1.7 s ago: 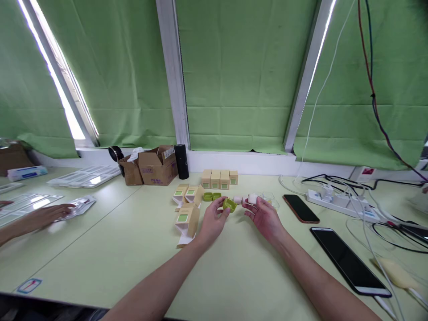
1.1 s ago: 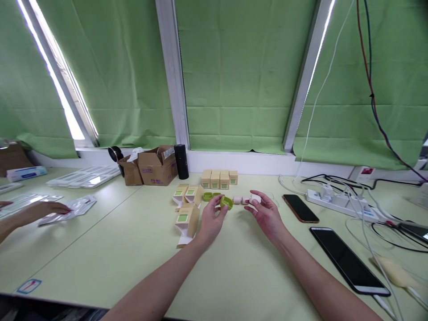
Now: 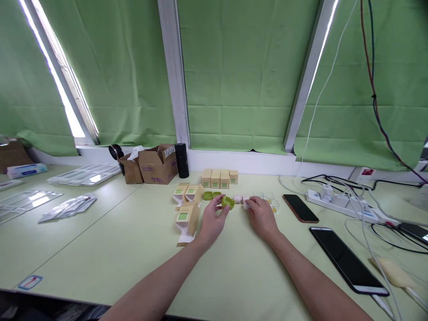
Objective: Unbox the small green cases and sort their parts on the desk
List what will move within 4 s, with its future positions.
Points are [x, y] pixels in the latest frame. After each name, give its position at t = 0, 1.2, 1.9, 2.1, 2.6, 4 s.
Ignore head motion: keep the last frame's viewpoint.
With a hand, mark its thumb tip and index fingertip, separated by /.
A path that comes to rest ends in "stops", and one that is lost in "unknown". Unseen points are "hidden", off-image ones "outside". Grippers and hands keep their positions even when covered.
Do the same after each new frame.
green square case lid: [228, 202] [232, 203] [239, 207] [240, 207] [240, 209] [240, 211]
left hand: [229, 205]/[226, 196] [235, 210]/[226, 201] [239, 212]/[234, 209] [237, 209]/[233, 206] [235, 208]/[232, 207] [233, 213]/[234, 210]
right hand: [254, 209]/[245, 204] [241, 213]/[239, 201] [241, 214]/[243, 202] [241, 215]/[243, 202] stops

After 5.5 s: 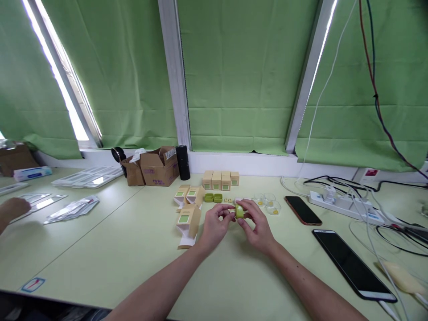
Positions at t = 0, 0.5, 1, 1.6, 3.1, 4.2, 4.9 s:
green square case lid: [239, 211] [238, 211] [237, 212] [238, 215] [238, 216] [236, 214] [219, 196]
left hand: [235, 213]/[234, 209] [234, 217]/[232, 203] [233, 219]/[235, 204] [234, 220]/[238, 209] [232, 220]/[239, 210] [229, 218]/[236, 208] [219, 203]/[214, 191]
right hand: [240, 218]/[236, 203] [243, 218]/[241, 200] [245, 218]/[237, 203] [246, 214]/[238, 213] [245, 214]/[240, 219] [243, 214]/[238, 219] [240, 209]/[236, 215]

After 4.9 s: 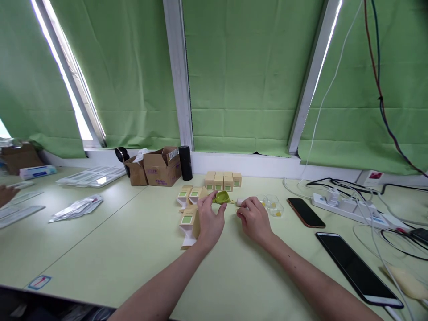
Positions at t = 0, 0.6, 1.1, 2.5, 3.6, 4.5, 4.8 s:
green square case lid: [222, 197] [221, 196] [225, 200] [223, 207] stops
left hand: [223, 204]/[217, 192] [220, 200]/[218, 200] [223, 199]/[223, 206] [222, 210]/[220, 214] [201, 221]/[196, 206] [199, 214]/[190, 205] [217, 199]/[212, 191]
right hand: [243, 210]/[239, 216] [236, 204]/[234, 207] [235, 229]/[233, 233] stops

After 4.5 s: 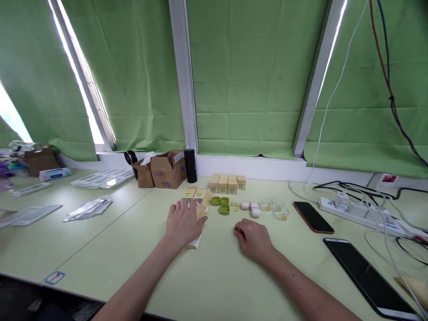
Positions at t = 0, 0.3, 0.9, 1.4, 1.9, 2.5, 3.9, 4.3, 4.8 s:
small tan product box: [241, 182] [241, 182] [241, 182] [241, 182] [245, 184] [245, 184] [240, 227] stops
left hand: [204, 216]/[194, 206] [221, 202]/[216, 193] [239, 186]/[238, 177] [241, 189]/[241, 176] [242, 187]/[244, 179] [241, 184]/[243, 175] [229, 230]/[231, 213] [228, 231]/[230, 213] [238, 237]/[235, 215]
right hand: [240, 232]/[238, 234] [240, 232]/[237, 233] [238, 233]/[236, 233] [236, 234]/[234, 233] [236, 235]/[234, 233] [253, 218]/[251, 221] [255, 225]/[255, 225] [256, 224]/[252, 221] [256, 222]/[253, 220]

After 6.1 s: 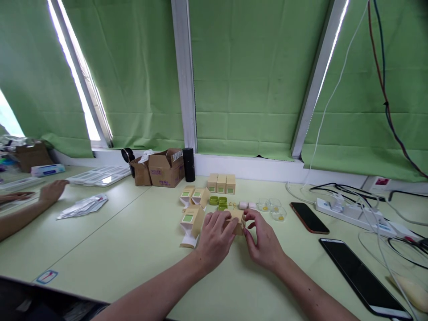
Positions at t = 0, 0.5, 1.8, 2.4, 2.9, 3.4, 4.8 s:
left hand: [228, 230]/[238, 221] [229, 229]/[240, 224] [233, 236]/[238, 221] [233, 237]/[235, 220] [234, 234]/[236, 226] [234, 236]/[236, 213] [234, 235]/[233, 211]
right hand: [247, 231]/[243, 217] [246, 234]/[242, 216] [245, 232]/[247, 222] [251, 227]/[253, 212] [252, 235]/[238, 232] [255, 223]/[246, 215] [249, 228]/[245, 224]

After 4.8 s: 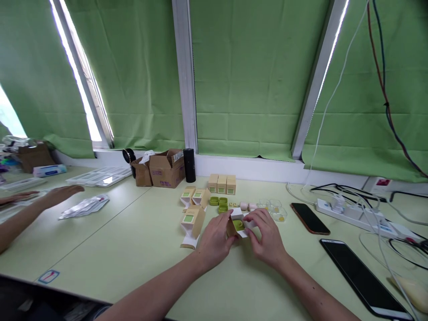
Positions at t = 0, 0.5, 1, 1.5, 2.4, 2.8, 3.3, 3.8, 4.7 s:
small tan product box: [236, 224] [238, 229] [234, 224] [223, 211] [226, 206] [232, 217] [241, 218] stops
green case with clear base: [238, 225] [242, 228] [244, 223] [254, 223] [249, 231] stops
left hand: [234, 236]/[233, 211] [234, 239]/[241, 218] [229, 233]/[236, 212] [223, 220]/[221, 199] [221, 208]/[222, 204] [227, 212]/[232, 211] [230, 217]/[234, 208] [237, 229]/[236, 208] [236, 231]/[235, 210]
right hand: [250, 229]/[245, 225] [247, 228]/[244, 231] [247, 220]/[249, 225] [257, 211]/[260, 216] [249, 221]/[250, 224] [246, 221]/[243, 218] [248, 217]/[247, 217] [248, 217]/[247, 217] [245, 219]/[246, 222]

